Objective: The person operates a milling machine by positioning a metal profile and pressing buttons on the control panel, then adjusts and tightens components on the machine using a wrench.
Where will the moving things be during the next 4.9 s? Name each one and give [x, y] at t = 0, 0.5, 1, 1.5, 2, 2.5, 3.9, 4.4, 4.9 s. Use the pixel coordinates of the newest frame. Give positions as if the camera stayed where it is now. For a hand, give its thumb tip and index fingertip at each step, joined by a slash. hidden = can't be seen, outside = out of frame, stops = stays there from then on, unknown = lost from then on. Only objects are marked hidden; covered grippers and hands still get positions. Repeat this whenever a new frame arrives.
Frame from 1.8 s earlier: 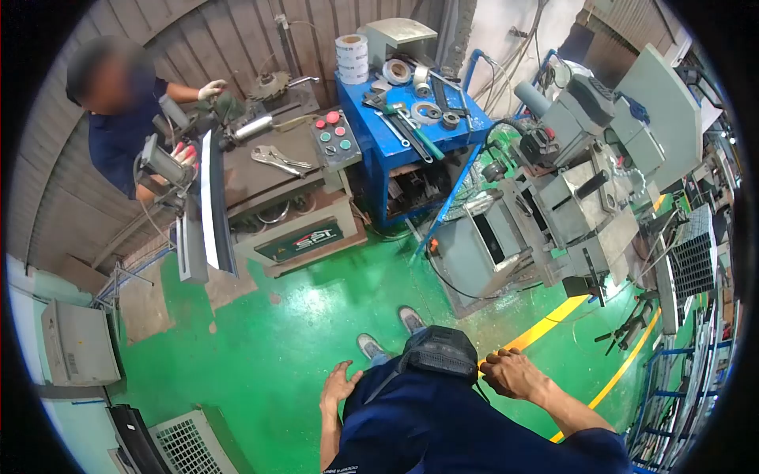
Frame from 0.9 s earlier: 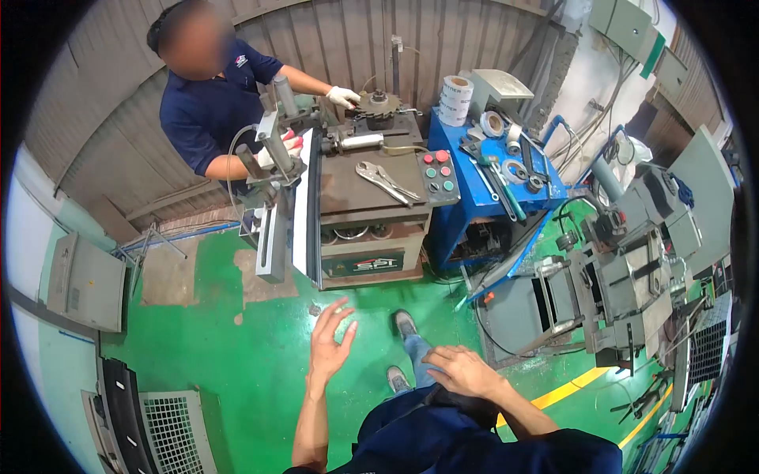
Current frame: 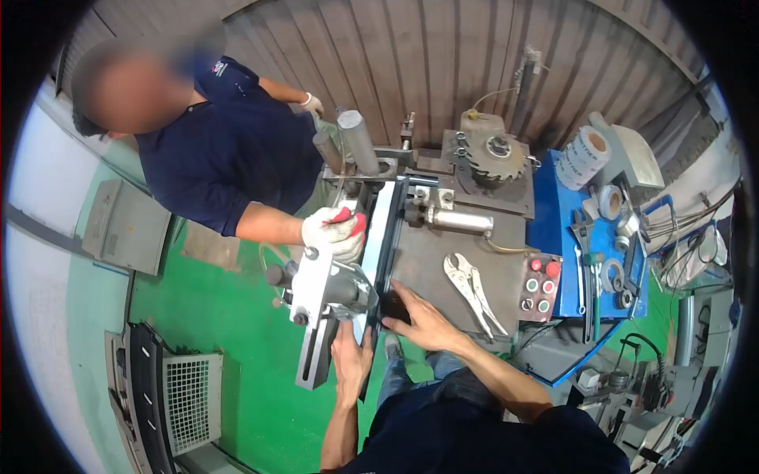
black metal profile with white film: [378, 270] [374, 256] [378, 262] [377, 251] [375, 266] [371, 275] [358, 295] [356, 289] [356, 289]
left hand: [367, 329]/[354, 312] [364, 320]/[358, 313] [358, 342]/[346, 328] [360, 340]/[351, 329] [361, 339]/[352, 319] [360, 355]/[318, 323] [349, 355]/[305, 326] [342, 364]/[299, 322] [342, 359]/[299, 321]
right hand: [387, 320]/[392, 279] [369, 282]/[380, 261] [381, 274]/[377, 267] [381, 275]/[374, 269] [380, 270]/[374, 266] [417, 276]/[397, 269] [419, 239]/[400, 217] [411, 244]/[395, 219] [384, 251]/[384, 220]

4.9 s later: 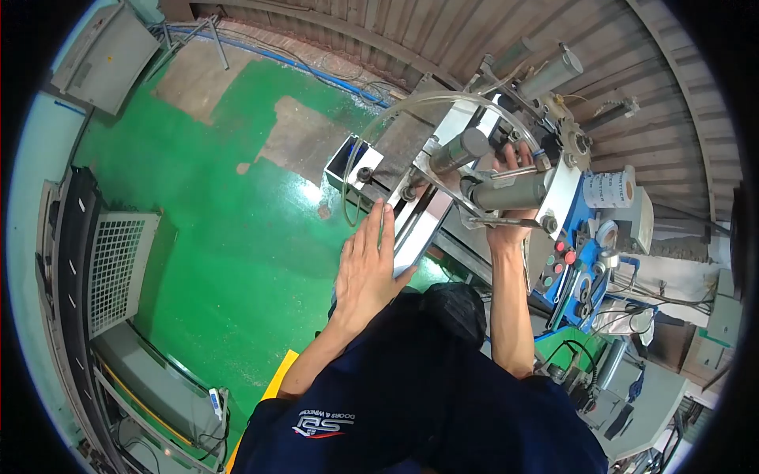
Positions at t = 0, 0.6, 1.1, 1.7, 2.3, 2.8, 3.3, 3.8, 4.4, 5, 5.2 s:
black metal profile with white film: [445, 192] [447, 189] [457, 180] [455, 178] [453, 177] [459, 173] [461, 171] [452, 187] stops
left hand: [409, 267]/[386, 205] [408, 265]/[389, 204] [414, 266]/[395, 207] [414, 267]/[396, 207] [415, 268]/[397, 208] [420, 274]/[402, 210] [411, 273]/[404, 210] [430, 300]/[408, 279] [465, 345]/[472, 344] [307, 274]/[304, 253] [330, 251]/[333, 229]
right hand: [543, 181]/[531, 149] [518, 228]/[484, 204] [522, 229]/[487, 207] [529, 238]/[496, 217] [522, 239]/[486, 219] [501, 268]/[458, 243] [491, 308]/[467, 289] [557, 316]/[547, 318] [553, 310]/[548, 310] [370, 347]/[380, 329] [364, 341]/[361, 318]

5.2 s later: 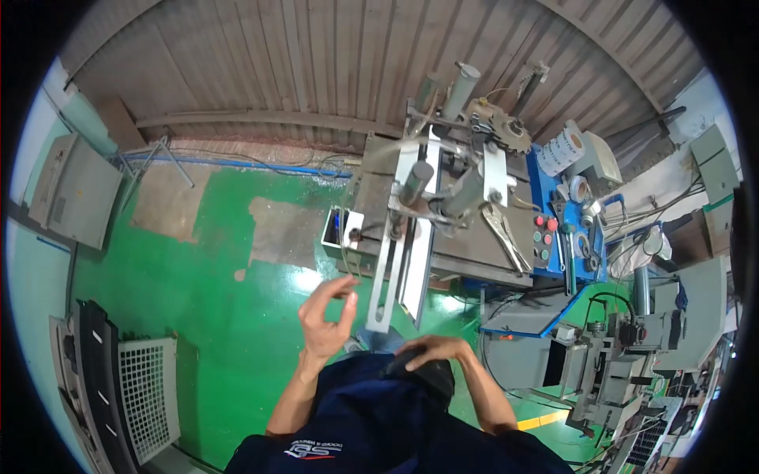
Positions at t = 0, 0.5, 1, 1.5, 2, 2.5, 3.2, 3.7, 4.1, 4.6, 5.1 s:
left hand: [352, 295]/[349, 276] [307, 247]/[308, 233] [275, 235]/[282, 223] [215, 301]/[225, 291] [219, 321]/[226, 310] [220, 316]/[219, 317] [282, 275]/[290, 261] [351, 297]/[361, 278] [384, 316]/[399, 271] [383, 317]/[387, 266] [381, 318]/[389, 265]
right hand: [409, 370]/[398, 355] [388, 428]/[389, 393] [283, 433]/[297, 418] [292, 404]/[300, 397] [303, 418]/[303, 416] [308, 415]/[299, 412] [371, 367]/[371, 362] [454, 390]/[448, 392] [438, 297]/[447, 288] [406, 289]/[431, 270] [404, 290]/[431, 270]

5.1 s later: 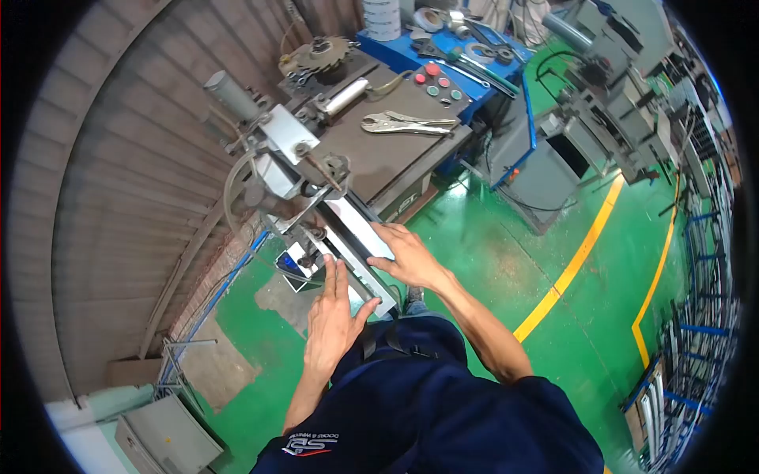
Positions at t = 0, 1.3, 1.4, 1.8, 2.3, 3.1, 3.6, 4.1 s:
black metal profile with white film: [338, 201] [336, 205] [336, 205] [333, 204] [334, 203] [327, 190] stops
left hand: [377, 301]/[337, 262] [359, 305]/[336, 261] [358, 304]/[336, 261] [357, 304]/[336, 262] [358, 304]/[336, 262] [358, 303]/[340, 265] [361, 306]/[343, 263] [445, 273]/[439, 238]
right hand: [373, 261]/[374, 222] [382, 259]/[376, 233] [382, 259]/[375, 232] [383, 257]/[379, 231] [382, 257]/[380, 231] [432, 266]/[441, 242] [439, 286]/[436, 271] [561, 261]/[559, 248]

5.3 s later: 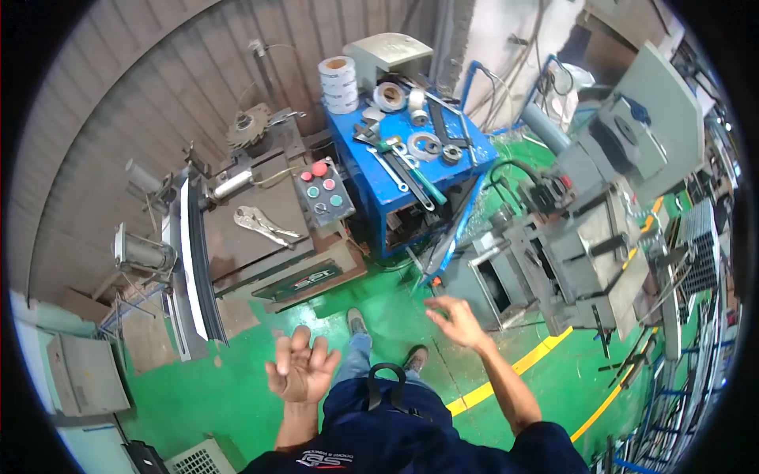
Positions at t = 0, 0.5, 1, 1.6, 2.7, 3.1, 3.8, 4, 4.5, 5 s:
left hand: [255, 388]/[278, 397] [248, 305]/[246, 299] [238, 278]/[235, 274] [268, 281]/[264, 275] [280, 277]/[273, 269] [237, 276]/[227, 270] [176, 261]/[137, 289] [178, 253]/[138, 282] [170, 284]/[133, 296] [180, 294]/[173, 292]
right hand: [429, 314]/[428, 302] [348, 183]/[353, 178] [306, 185]/[312, 179] [359, 172]/[362, 167] [398, 189]/[405, 182] [398, 190]/[405, 185] [398, 190]/[404, 187] [399, 184]/[405, 181] [370, 157]/[378, 149] [289, 177]/[288, 169]

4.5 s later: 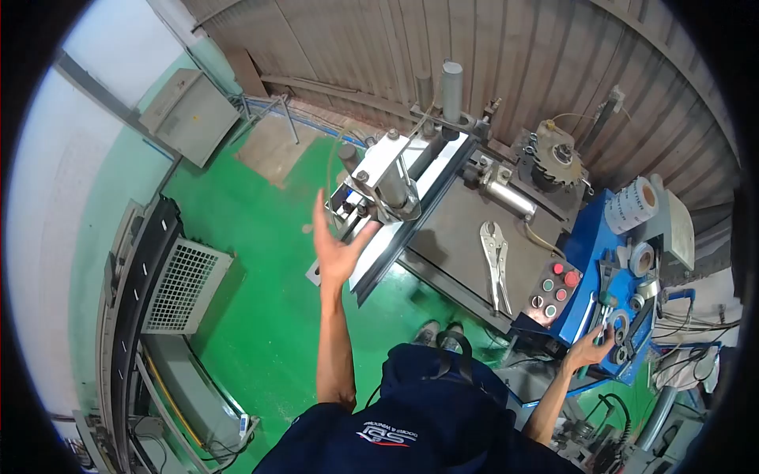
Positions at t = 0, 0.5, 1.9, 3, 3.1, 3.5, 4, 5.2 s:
left hand: [383, 233]/[327, 188] [380, 245]/[375, 237] [438, 312]/[440, 306] [463, 339]/[465, 336] [464, 342]/[466, 339] [447, 363]/[447, 357] [375, 332]/[362, 317] [346, 308]/[322, 294]
right hand: [602, 325]/[610, 326] [566, 289]/[573, 282] [542, 303]/[545, 312] [537, 304]/[542, 305] [540, 310]/[546, 312] [506, 334]/[508, 332] [503, 296]/[499, 300] [499, 292]/[498, 293]

